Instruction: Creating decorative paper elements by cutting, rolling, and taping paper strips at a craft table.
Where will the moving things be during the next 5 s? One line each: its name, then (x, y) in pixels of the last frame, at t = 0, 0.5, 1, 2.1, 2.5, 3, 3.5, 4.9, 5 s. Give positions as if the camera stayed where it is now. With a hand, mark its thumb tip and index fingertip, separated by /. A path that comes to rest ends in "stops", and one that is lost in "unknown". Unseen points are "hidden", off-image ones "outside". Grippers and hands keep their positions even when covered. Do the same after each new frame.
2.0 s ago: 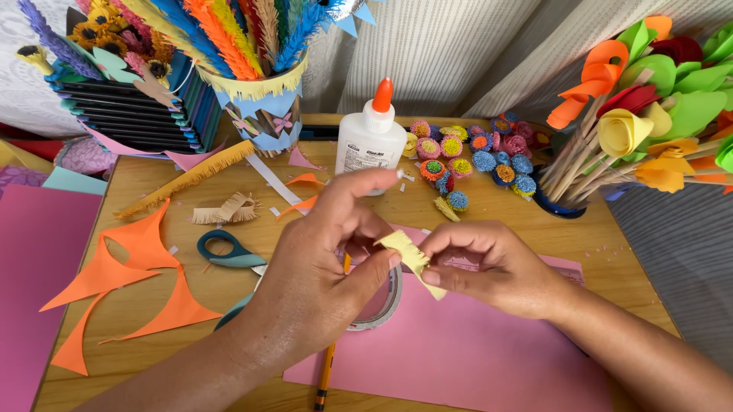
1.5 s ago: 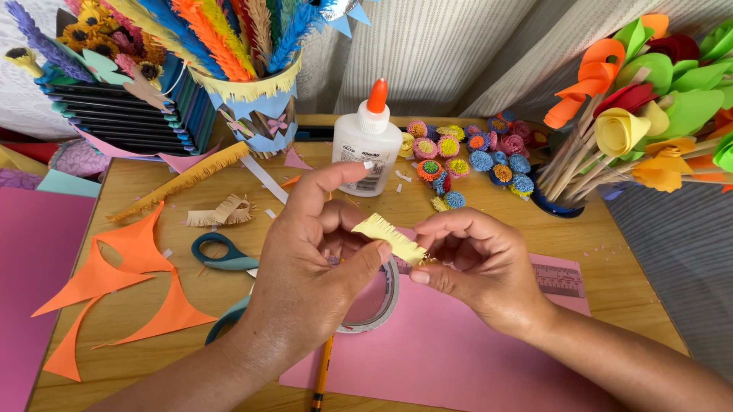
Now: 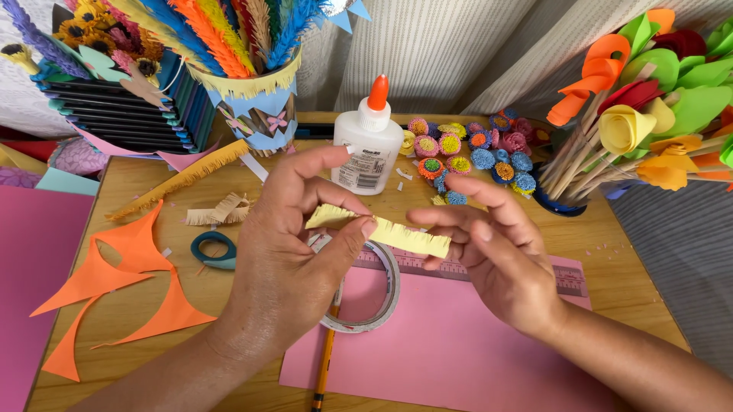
yellow fringed paper strip: (380, 231) (383, 208) (387, 217) (387, 215) (388, 216) (389, 216) (393, 216) (399, 273) (394, 268)
left hand: (371, 224)/(344, 158) (366, 219)/(350, 167) (409, 273)/(416, 272) (381, 275)/(415, 265) (382, 274)/(415, 265) (381, 280)/(415, 265) (384, 284)/(416, 262) (404, 297)/(422, 218) (389, 282)/(402, 204)
right hand: (476, 228)/(452, 182) (506, 221)/(421, 225) (433, 264)/(417, 247) (436, 258)/(418, 239) (434, 259)/(416, 239) (436, 259)/(418, 239) (430, 266)/(421, 235) (418, 296)/(428, 204) (420, 289)/(433, 202)

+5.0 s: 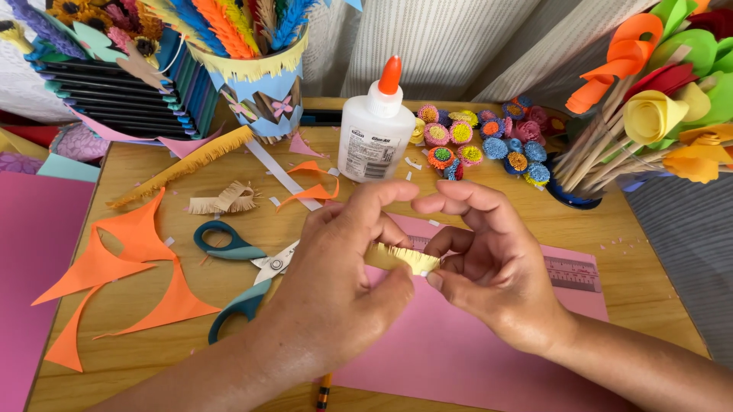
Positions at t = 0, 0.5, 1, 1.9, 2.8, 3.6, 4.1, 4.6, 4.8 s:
yellow fringed paper strip: (403, 259) (403, 253) (408, 263) (404, 252) (409, 257) (410, 251) (416, 257) (419, 261) (419, 263)
left hand: (399, 274)/(414, 193) (401, 262)/(404, 184) (407, 270)/(415, 194) (398, 266)/(404, 205) (406, 264)/(405, 194) (405, 253)/(404, 169) (406, 258)/(407, 168) (408, 265)/(415, 178) (410, 266)/(415, 177)
right hand: (430, 281)/(445, 192) (431, 270)/(443, 194) (431, 275)/(448, 195) (419, 261)/(426, 194) (423, 262)/(446, 206) (443, 260)/(429, 251) (434, 261)/(426, 254) (434, 257)/(432, 259) (435, 255)/(436, 259)

